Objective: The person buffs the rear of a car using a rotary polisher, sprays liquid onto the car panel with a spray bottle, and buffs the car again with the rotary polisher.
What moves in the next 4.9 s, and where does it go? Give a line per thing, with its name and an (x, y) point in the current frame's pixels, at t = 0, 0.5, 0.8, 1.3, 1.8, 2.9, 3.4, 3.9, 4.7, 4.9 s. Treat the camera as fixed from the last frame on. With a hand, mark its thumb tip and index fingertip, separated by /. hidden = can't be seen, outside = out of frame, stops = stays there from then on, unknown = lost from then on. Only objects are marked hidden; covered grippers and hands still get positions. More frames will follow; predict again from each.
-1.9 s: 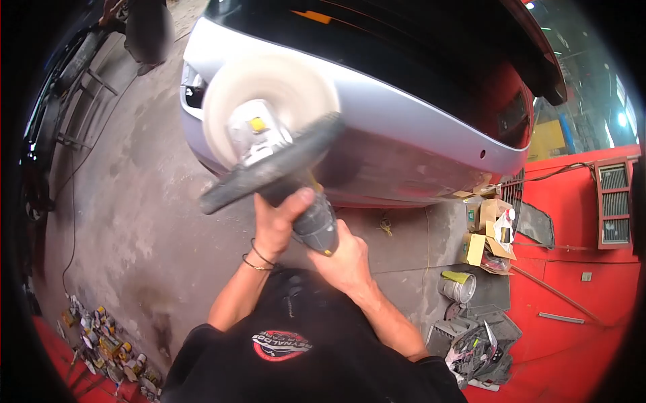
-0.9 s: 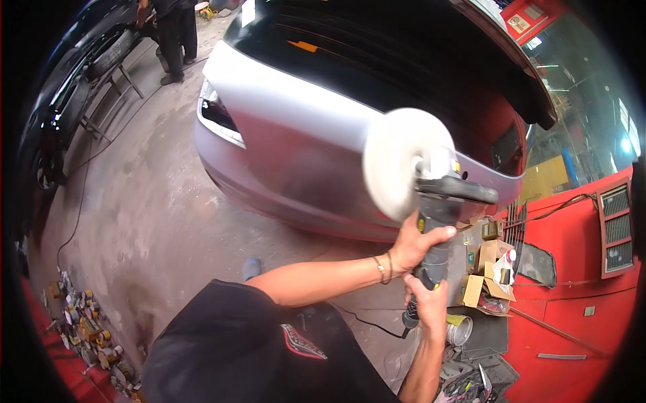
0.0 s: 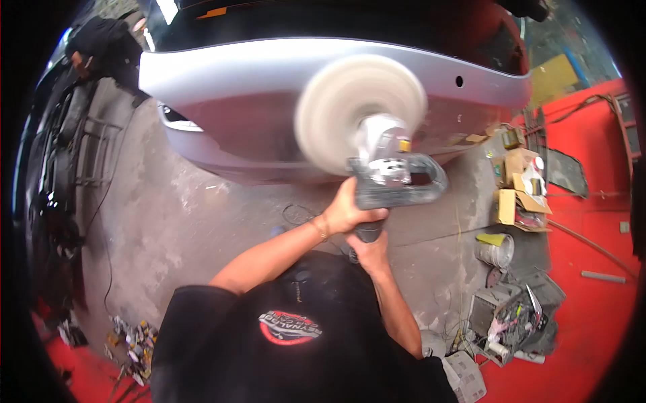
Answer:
rotary polisher with white pad: (378, 156) (366, 169) (294, 182) (324, 168) (296, 177) (329, 167) (222, 171) (345, 157) (246, 177) (252, 180)
left hand: (382, 214)/(384, 185) (372, 218)/(363, 185) (331, 212)/(325, 196) (354, 211)/(350, 191) (326, 204)/(322, 188) (304, 207)/(307, 177) (225, 208)/(229, 190) (313, 205)/(322, 172) (248, 227)/(250, 194) (252, 234)/(254, 202)
right hand: (346, 231)/(355, 218) (336, 227)/(344, 215) (332, 232)/(342, 221) (352, 228)/(364, 218) (335, 217)/(343, 203) (266, 208)/(277, 196) (216, 225)/(220, 211) (290, 207)/(297, 197) (248, 235)/(255, 230) (258, 246)/(266, 241)

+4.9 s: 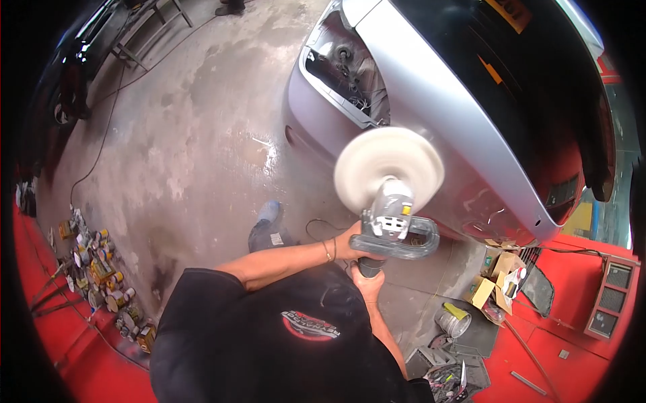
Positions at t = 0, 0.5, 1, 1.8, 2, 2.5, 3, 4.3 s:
rotary polisher with white pad: (390, 207) (386, 184) (306, 54) (393, 222) (402, 221) (393, 165) (425, 251) (349, 213)
left hand: (382, 261)/(393, 233) (362, 229)/(380, 188) (299, 116)/(311, 93) (367, 246)/(379, 219) (377, 246)/(384, 216) (371, 213)/(383, 198) (415, 276)/(417, 262) (322, 227)/(313, 201)
right hand: (353, 261)/(359, 259) (311, 214)/(322, 209) (260, 136)/(273, 124) (305, 210)/(314, 202) (310, 208)/(317, 199) (338, 217)/(350, 208) (373, 256)/(374, 250) (277, 199)/(272, 193)

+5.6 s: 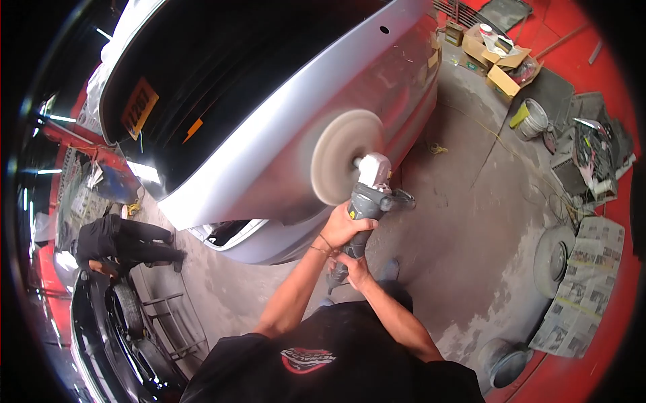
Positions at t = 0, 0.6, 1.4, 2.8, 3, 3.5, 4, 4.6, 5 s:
rotary polisher with white pad: (366, 183) (356, 195) (410, 92) (432, 31) (430, 45) (307, 96) (158, 173) (150, 179) (195, 76)
left hand: (373, 224)/(367, 209) (387, 229)/(380, 213) (443, 120)/(417, 107) (460, 43)/(451, 48) (463, 62)/(450, 61) (340, 99)/(340, 83) (159, 180)/(178, 144) (147, 183)/(168, 148) (208, 65)/(236, 51)
right hand: (334, 255)/(334, 250) (362, 266)/(360, 252) (422, 172)/(418, 164) (452, 97)/(452, 100) (450, 116)/(452, 117) (402, 131)/(404, 123) (234, 159)/(241, 143) (217, 175)/(228, 155) (292, 92)/(300, 84)

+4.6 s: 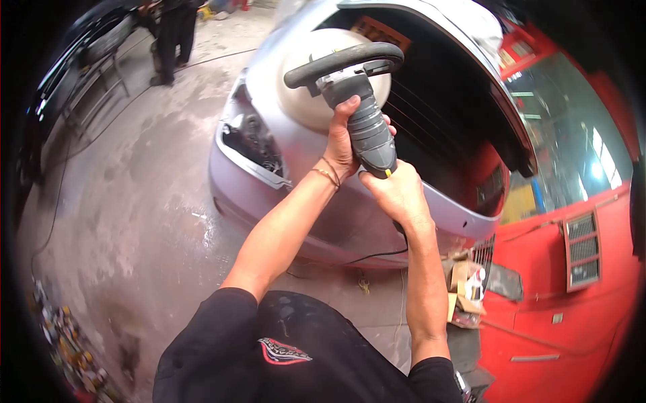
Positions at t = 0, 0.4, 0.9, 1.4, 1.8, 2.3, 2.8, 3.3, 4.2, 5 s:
rotary polisher with white pad: (345, 91) (438, 128) (503, 214) (489, 209) (441, 163) (422, 200) (480, 250) (430, 259) (437, 266) (376, 257)
left hand: (353, 96)/(383, 115) (454, 150)/(456, 159) (509, 225)/(502, 224) (495, 240)/(488, 231) (449, 181)/(447, 181) (428, 209)/(426, 207) (491, 274)/(484, 266) (449, 281)/(442, 272) (444, 295)/(442, 283) (380, 261)/(372, 250)
right hand: (368, 175)/(379, 174) (430, 208)/(434, 209) (474, 243)/(472, 246) (457, 253)/(455, 253) (428, 222)/(428, 214) (423, 254)/(422, 246) (464, 292)/(463, 287) (430, 297)/(432, 288) (414, 302)/(416, 296) (398, 285)/(403, 272)

